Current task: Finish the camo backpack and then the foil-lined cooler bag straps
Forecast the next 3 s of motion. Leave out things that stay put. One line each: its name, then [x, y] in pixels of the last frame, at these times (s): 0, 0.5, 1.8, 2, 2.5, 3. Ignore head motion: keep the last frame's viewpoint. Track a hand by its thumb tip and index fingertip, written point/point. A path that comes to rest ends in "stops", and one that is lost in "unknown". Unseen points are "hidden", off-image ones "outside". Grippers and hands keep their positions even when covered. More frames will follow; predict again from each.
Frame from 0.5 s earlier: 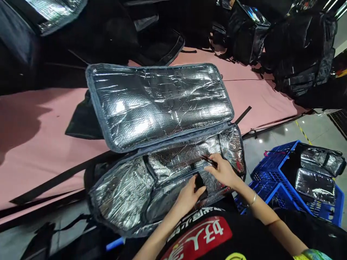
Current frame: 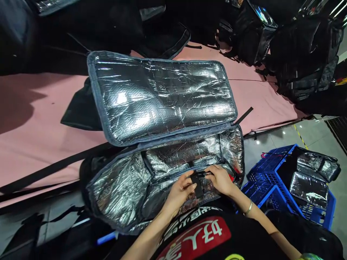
small black thread snips: [203, 173] [207, 170] [208, 169] [199, 169] [201, 171] [198, 175]
left hand: [198, 184]/[194, 173] [197, 183]/[194, 174] [193, 174]/[189, 179] [191, 174]/[187, 178] [190, 176]/[190, 174] [192, 178]/[193, 175]
right hand: [208, 175]/[204, 173] [203, 174]/[201, 170] [204, 175]/[203, 168] [204, 172]/[200, 167] [202, 175]/[200, 173] [199, 178]/[199, 179]

